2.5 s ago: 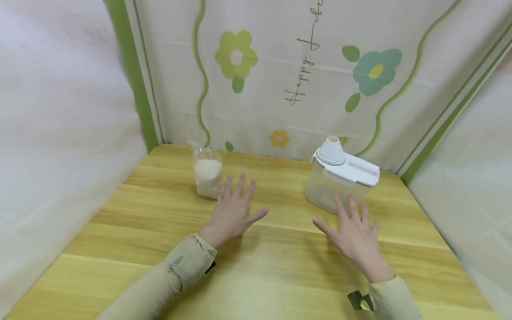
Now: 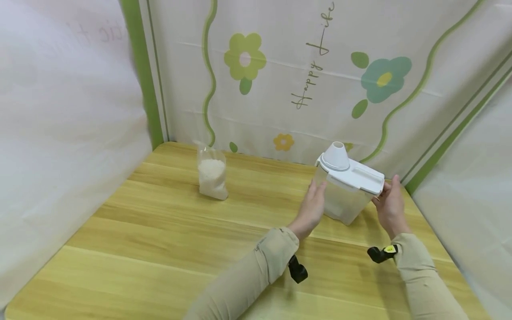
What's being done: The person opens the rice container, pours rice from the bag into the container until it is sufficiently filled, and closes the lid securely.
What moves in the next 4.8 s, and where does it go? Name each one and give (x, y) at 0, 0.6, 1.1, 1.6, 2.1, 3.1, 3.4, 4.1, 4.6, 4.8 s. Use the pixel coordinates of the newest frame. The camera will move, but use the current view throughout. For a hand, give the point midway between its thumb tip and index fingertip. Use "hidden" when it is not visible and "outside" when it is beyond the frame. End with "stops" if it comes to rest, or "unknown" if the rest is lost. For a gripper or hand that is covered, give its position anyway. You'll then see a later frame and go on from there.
clear plastic rice container with white lid: (346, 186) (346, 185) (343, 186) (343, 187) (341, 189) (336, 195) (336, 195) (336, 195) (331, 196) (327, 197)
left hand: (319, 180) (323, 178) (330, 179) (329, 182) (323, 182) (323, 183) (322, 184) (322, 183) (316, 185) (312, 185)
right hand: (385, 178) (381, 175) (378, 181) (376, 187) (370, 192) (360, 203) (360, 202) (357, 203) (350, 206) (346, 207)

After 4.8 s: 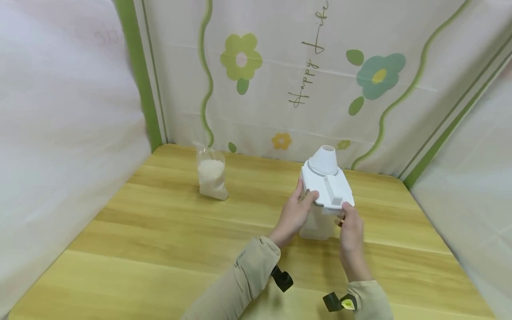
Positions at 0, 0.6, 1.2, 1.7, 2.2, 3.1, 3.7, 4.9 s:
clear plastic rice container with white lid: (325, 195) (313, 197) (303, 198) (293, 198) (288, 198) stops
left hand: (310, 183) (299, 185) (287, 188) (277, 186) (272, 186) stops
right hand: (344, 204) (333, 207) (321, 207) (308, 211) stops

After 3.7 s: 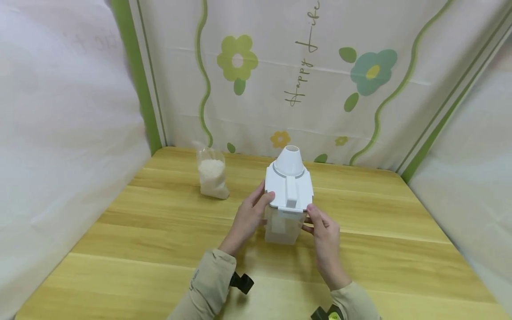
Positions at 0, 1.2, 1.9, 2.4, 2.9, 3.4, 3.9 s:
left hand: (270, 185) (269, 186) (261, 178) (260, 171) (269, 177) stops
right hand: (306, 210) (306, 209) (320, 190) (310, 174) (300, 182) stops

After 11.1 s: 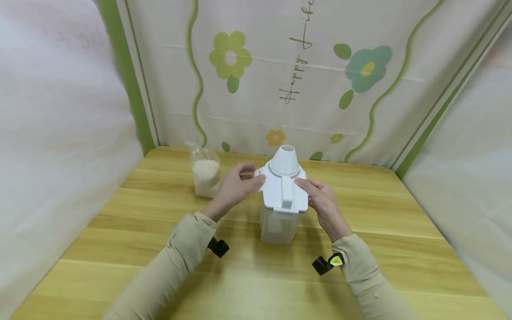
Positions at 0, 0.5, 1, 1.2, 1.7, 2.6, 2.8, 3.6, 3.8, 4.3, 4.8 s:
left hand: (263, 172) (282, 202) (282, 204) stops

